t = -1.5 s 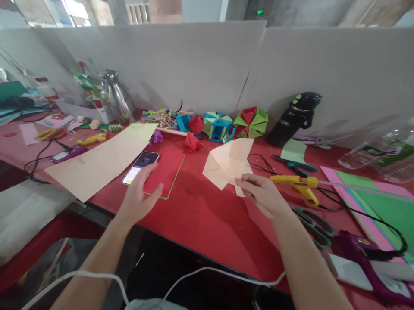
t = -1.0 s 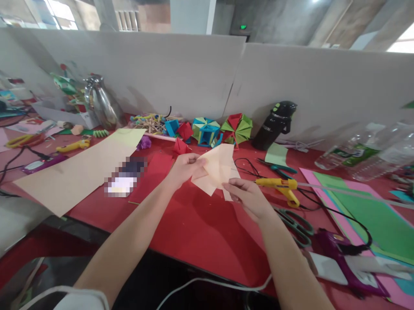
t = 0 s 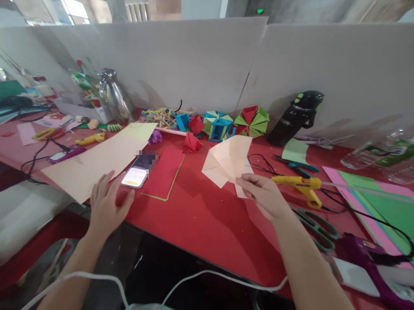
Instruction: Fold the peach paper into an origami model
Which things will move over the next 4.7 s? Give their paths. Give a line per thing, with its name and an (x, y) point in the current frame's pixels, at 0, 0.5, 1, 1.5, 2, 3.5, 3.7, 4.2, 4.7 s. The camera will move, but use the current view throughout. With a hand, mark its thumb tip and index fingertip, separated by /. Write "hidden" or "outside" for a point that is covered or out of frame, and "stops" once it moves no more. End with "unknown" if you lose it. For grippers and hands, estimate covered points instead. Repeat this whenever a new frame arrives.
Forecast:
left hand: (134, 191)/(131, 172) (131, 195)/(129, 180) (131, 193)/(124, 174) (134, 193)/(133, 172) (146, 178)/(141, 161) (134, 181)/(135, 175) (132, 181)/(134, 174) (132, 181)/(133, 170) (146, 167)/(142, 155)

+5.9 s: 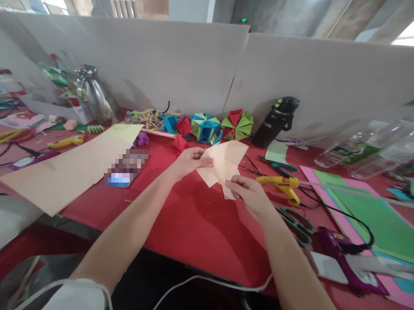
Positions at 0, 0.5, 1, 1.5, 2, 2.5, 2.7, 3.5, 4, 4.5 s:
creased peach origami paper: (223, 165) (216, 168) (215, 166) (216, 166) (215, 164) (220, 178) (223, 179) (229, 181) stops
left hand: (215, 159)/(212, 155) (214, 164)/(210, 160) (211, 159)/(207, 160) (213, 160)/(210, 153) (211, 158)/(210, 152) (224, 172)/(224, 161) (227, 175)/(229, 164) (223, 174)/(225, 169) stops
right hand: (225, 181)/(233, 190) (221, 186)/(226, 193) (224, 182)/(227, 188) (223, 183)/(227, 188) (226, 179)/(229, 176) (230, 175)/(231, 166) (226, 178)/(225, 170) (230, 176)/(232, 167) stops

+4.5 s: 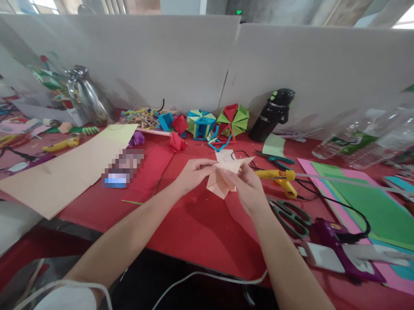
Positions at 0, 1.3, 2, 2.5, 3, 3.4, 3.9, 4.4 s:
creased peach origami paper: (226, 176) (217, 165) stops
left hand: (217, 168)/(220, 164) (216, 165)/(210, 162) (218, 169)/(211, 162) (216, 168)/(209, 161) (217, 170)/(210, 160) (210, 164)/(204, 154) (130, 181)/(116, 158) (130, 182)/(112, 161)

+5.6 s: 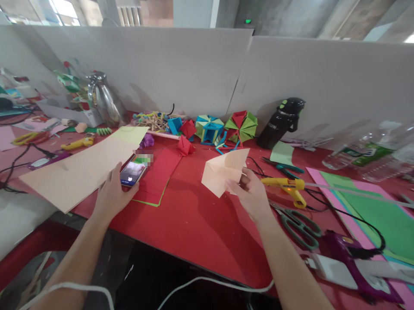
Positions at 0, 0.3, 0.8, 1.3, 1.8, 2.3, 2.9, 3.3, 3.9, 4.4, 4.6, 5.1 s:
left hand: (137, 181)/(121, 162) (139, 182)/(129, 159) (123, 191)/(115, 169) (125, 192)/(115, 167) (126, 192)/(116, 167) (126, 191)/(117, 168) (121, 190)/(116, 172) (122, 191)/(115, 171) (123, 191)/(115, 170) (130, 186)/(126, 169) (145, 171)/(142, 156) (152, 167)/(150, 156)

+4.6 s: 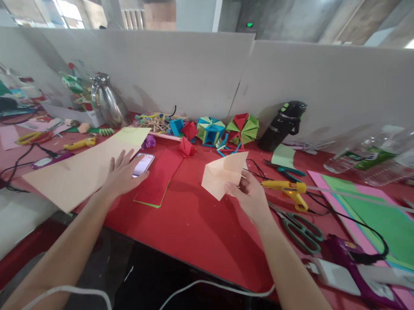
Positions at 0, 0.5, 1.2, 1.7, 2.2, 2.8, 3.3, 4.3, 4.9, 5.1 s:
creased peach origami paper: (223, 174) (222, 174) (222, 175) (222, 174) (223, 174) (226, 174) (218, 172) (213, 165) (216, 167) (217, 168)
left hand: (146, 172)/(143, 157) (153, 168)/(151, 157) (121, 173)/(124, 165) (123, 180)/(124, 170) (130, 182)/(133, 171) (222, 171)/(220, 162) (211, 166)/(209, 166) (214, 171)/(207, 160) (212, 167)/(209, 163) (209, 163)/(206, 160)
right hand: (226, 182)/(231, 170) (227, 182)/(232, 170) (226, 182)/(232, 170) (226, 183)/(231, 169) (226, 183)/(230, 169) (229, 182)/(233, 170) (228, 183)/(231, 170) (229, 181)/(229, 179) (230, 181)/(230, 183) (231, 181)/(232, 182)

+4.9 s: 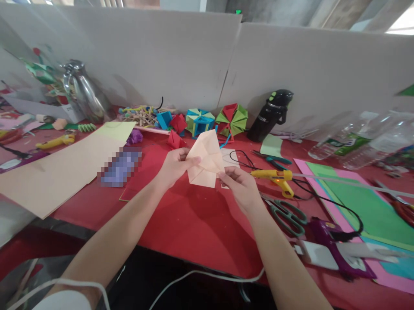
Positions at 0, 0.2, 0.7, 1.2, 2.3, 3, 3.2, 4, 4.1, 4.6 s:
creased peach origami paper: (205, 159) (207, 160) (205, 160) (216, 163) (217, 163) (214, 163) (211, 161) (208, 160) (207, 159) (215, 167)
left hand: (201, 159)/(199, 156) (198, 155)/(196, 153) (203, 164)/(199, 157) (210, 166)/(205, 162) (214, 171)/(209, 167) (206, 164)/(204, 161) (202, 162)/(200, 158) (206, 168)/(203, 160) (206, 167)/(201, 160) (212, 171)/(206, 163)
right hand: (219, 173)/(220, 174) (220, 172)/(222, 174) (218, 174)/(219, 175) (217, 174)/(216, 168) (215, 176)/(217, 166) (215, 177)/(216, 176) (217, 175)/(217, 178) (217, 175)/(215, 181) (216, 175)/(214, 181) (221, 172)/(224, 161)

